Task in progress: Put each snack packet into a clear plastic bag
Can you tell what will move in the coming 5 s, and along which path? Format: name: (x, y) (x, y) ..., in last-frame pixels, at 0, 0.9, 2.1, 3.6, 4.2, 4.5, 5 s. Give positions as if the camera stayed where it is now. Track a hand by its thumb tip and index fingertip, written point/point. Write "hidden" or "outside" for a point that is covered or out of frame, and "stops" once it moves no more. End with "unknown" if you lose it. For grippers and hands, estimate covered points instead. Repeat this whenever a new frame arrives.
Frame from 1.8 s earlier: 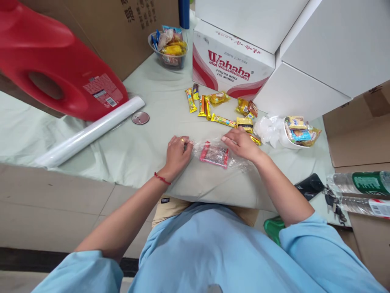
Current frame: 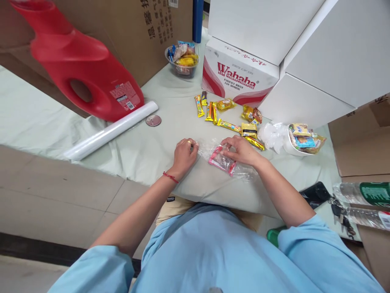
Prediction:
clear plastic wrap sheet: (228, 163) (236, 163) (228, 152) (216, 151) (217, 153) (229, 159) (231, 166)
left hand: (197, 144)/(196, 149) (231, 167)/(235, 161) (228, 168)/(235, 162) (212, 158)/(215, 157) (215, 147)/(210, 140) (231, 166)/(233, 165) (230, 180)/(233, 164)
right hand: (221, 153)/(220, 147) (234, 146)/(232, 147) (221, 131)/(225, 134) (224, 168)/(216, 159) (222, 170)/(213, 163) (225, 175)/(218, 169) (240, 172)/(243, 170)

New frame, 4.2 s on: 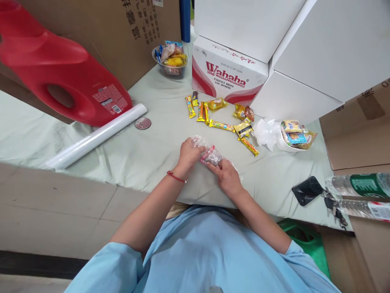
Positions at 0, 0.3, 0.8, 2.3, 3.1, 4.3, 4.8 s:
pink snack packet: (211, 156) (215, 156) (217, 162) (217, 158) (296, 135) (305, 137) (317, 144)
clear plastic wrap sheet: (210, 153) (222, 159) (225, 166) (218, 156) (298, 134) (306, 135) (318, 143)
left hand: (207, 148)/(202, 141) (224, 166)/(226, 165) (224, 180)/(226, 164) (214, 172)/(212, 164) (186, 178)/(191, 175) stops
right hand: (216, 170)/(206, 163) (218, 175)/(212, 170) (234, 171)/(237, 169) (219, 162)/(218, 156) (309, 128)/(303, 131) (285, 147)/(287, 145) (305, 161)/(304, 158)

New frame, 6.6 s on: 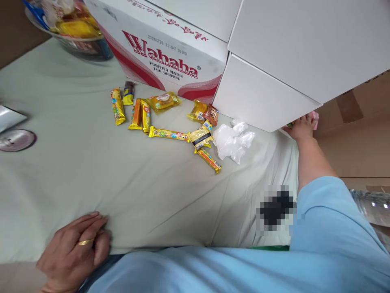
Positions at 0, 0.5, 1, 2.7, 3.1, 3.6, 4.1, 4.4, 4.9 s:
clear plastic tub: (73, 31) (73, 31) (73, 31) (170, 108) (137, 109) (154, 205) (176, 257) (287, 177) (268, 146)
bunch of assorted snack packets: (67, 18) (67, 18) (67, 18) (177, 116) (169, 118) (172, 117) stops
right hand: (286, 123)/(295, 119) (299, 127)/(292, 134) (273, 145)/(270, 146) (212, 227)/(208, 215) (214, 227)/(207, 216) (214, 226)/(209, 218) (201, 276)/(203, 253) (275, 180)/(269, 172) (262, 144)/(266, 135)

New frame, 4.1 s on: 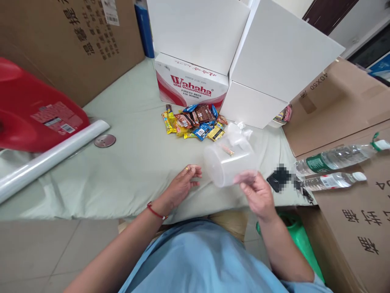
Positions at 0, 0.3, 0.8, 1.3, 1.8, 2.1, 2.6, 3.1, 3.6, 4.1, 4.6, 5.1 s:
clear plastic tub: (230, 161) (278, 148) (262, 134) (254, 135) stops
clear plastic wrap sheet: hidden hidden hidden (244, 147) (196, 157) (196, 166) (204, 157) (203, 167) (209, 161) (210, 158) (199, 158) (190, 158)
left hand: (196, 169)/(200, 171) (189, 160)/(193, 165) (184, 160)/(186, 163) (183, 159)/(187, 163) (191, 150)/(190, 156) (194, 154)/(192, 159) (194, 152)/(191, 156) (199, 158)/(195, 159) (190, 154)/(186, 150) (211, 174)/(214, 175) (178, 158)/(175, 164) (172, 162)/(172, 166)
right hand: (241, 183)/(239, 174) (271, 154)/(266, 150) (257, 134)/(259, 128) (247, 147)/(247, 145) (210, 162)/(207, 161) (215, 160)/(216, 155) (217, 156)/(220, 158) (207, 162)/(207, 159) (222, 157)/(223, 160) (221, 157)/(222, 160) (222, 166)/(222, 168) (211, 165)/(212, 163)

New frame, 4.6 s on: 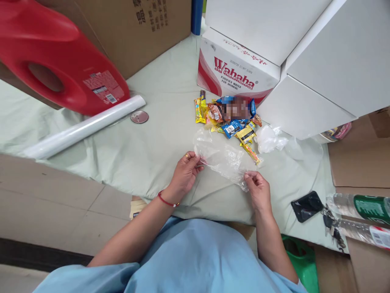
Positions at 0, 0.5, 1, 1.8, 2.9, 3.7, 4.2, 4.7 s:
clear plastic wrap sheet: (223, 159) (216, 157) (205, 157) (214, 164) (205, 164) (216, 167) (211, 157) (216, 156)
left hand: (202, 155)/(197, 158) (196, 157)/(194, 160) (199, 162)/(196, 163) (204, 176)/(211, 178) (211, 163)/(209, 168) (217, 173)/(219, 175) (179, 152)/(175, 155) (184, 163)/(197, 156)
right hand: (245, 174)/(244, 175) (236, 171)/(237, 168) (215, 176)/(216, 179) (253, 170)/(253, 177) (212, 202)/(210, 206) (222, 165)/(225, 160) (240, 164)/(242, 165) (235, 169)/(234, 169)

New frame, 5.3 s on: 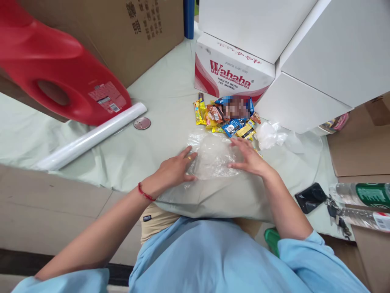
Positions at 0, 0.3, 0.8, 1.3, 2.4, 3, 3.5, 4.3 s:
clear plastic wrap sheet: (211, 157) (212, 163) (209, 165) (210, 168) (212, 173) stops
yellow cake snack packet: hidden hidden hidden hidden hidden (222, 112) (214, 164) (214, 164)
left hand: (194, 177)/(197, 156) (192, 187)/(197, 157) (191, 187)/(195, 155) (183, 184)/(185, 168) (197, 163)/(198, 150) (198, 164)/(198, 151) (197, 164)/(198, 150) (193, 163)/(193, 148)
right hand: (229, 162)/(230, 144) (236, 188)/(234, 194) (227, 172)/(222, 163) (260, 206)/(251, 204) (194, 185)/(189, 182) (231, 110)/(231, 112) (222, 178)/(217, 176) (222, 188)/(219, 171)

